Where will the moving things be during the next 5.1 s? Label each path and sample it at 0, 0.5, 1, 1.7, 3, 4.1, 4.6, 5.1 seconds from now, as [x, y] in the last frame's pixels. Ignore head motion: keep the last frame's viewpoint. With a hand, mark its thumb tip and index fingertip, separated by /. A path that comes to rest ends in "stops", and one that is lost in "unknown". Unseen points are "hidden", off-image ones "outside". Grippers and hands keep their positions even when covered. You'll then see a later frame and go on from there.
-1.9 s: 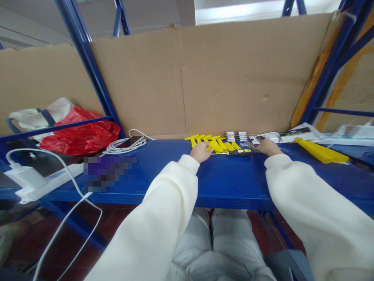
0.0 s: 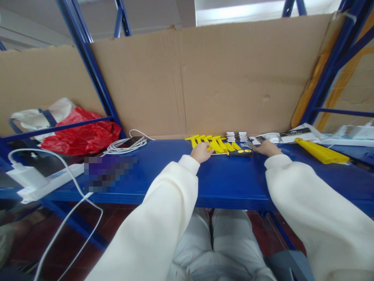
left hand: [211, 150]/[211, 150] [212, 150]/[210, 150] [211, 150]/[211, 150] [212, 150]/[212, 149] [214, 149]/[214, 149] [213, 149]/[220, 147] stops

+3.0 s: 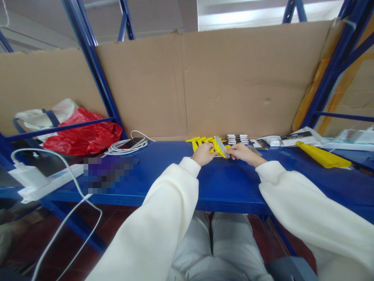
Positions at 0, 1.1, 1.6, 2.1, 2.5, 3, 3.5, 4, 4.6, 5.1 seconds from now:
small yellow clamp plate: hidden hidden hidden hidden hidden [240, 145] [239, 142] [239, 140] [228, 139] [222, 148]
left hand: [215, 151]/[215, 151] [214, 151]/[221, 149] [213, 150]/[219, 148] [214, 151]/[219, 148] [215, 153]/[219, 149] [215, 153]/[220, 150] [215, 153]/[220, 149] [215, 153]/[220, 149] [215, 153]/[218, 144] [214, 153]/[218, 142]
right hand: [219, 150]/[230, 157] [223, 152]/[228, 155] [237, 144]/[234, 147] [239, 151]/[239, 146] [236, 152]/[239, 146] [241, 147]/[244, 144] unknown

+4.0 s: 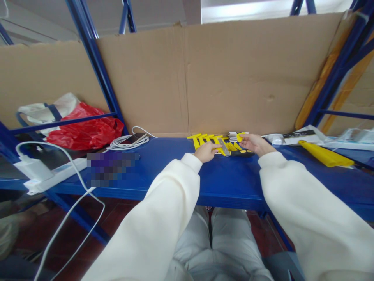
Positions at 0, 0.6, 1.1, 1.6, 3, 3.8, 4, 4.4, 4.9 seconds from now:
small yellow clamp plate: [240, 137] [229, 137] [223, 145] [223, 146] [223, 147] stops
right hand: [238, 136]/[239, 134] [222, 136]/[229, 137] [218, 144]/[225, 144] [218, 145]/[224, 145] [216, 144]/[223, 144] [215, 145]/[224, 148] [215, 146]/[225, 148] [241, 143]/[241, 144] [248, 149]/[245, 150]

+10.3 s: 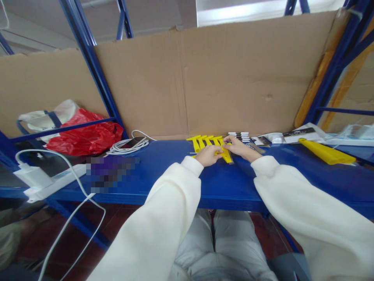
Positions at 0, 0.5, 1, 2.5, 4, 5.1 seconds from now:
yellow plastic scraper handle: hidden [218, 149] [218, 149] [218, 149] [201, 143] [206, 154]
right hand: [221, 145]/[221, 141] [219, 146]/[220, 147] [215, 147]/[219, 149] [216, 145]/[222, 147] [253, 144]/[252, 145] [250, 148]/[251, 149]

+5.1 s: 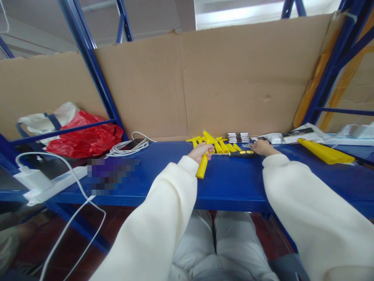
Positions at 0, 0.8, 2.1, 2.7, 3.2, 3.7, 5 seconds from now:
black and yellow screwdriver: [236, 155] [236, 155] [236, 155] [236, 155] [236, 155] [236, 155] [257, 128]
right hand: [249, 148]/[250, 149] [246, 144]/[247, 144] [219, 143]/[224, 142] [217, 139]/[220, 136] [222, 137]/[227, 135] unknown

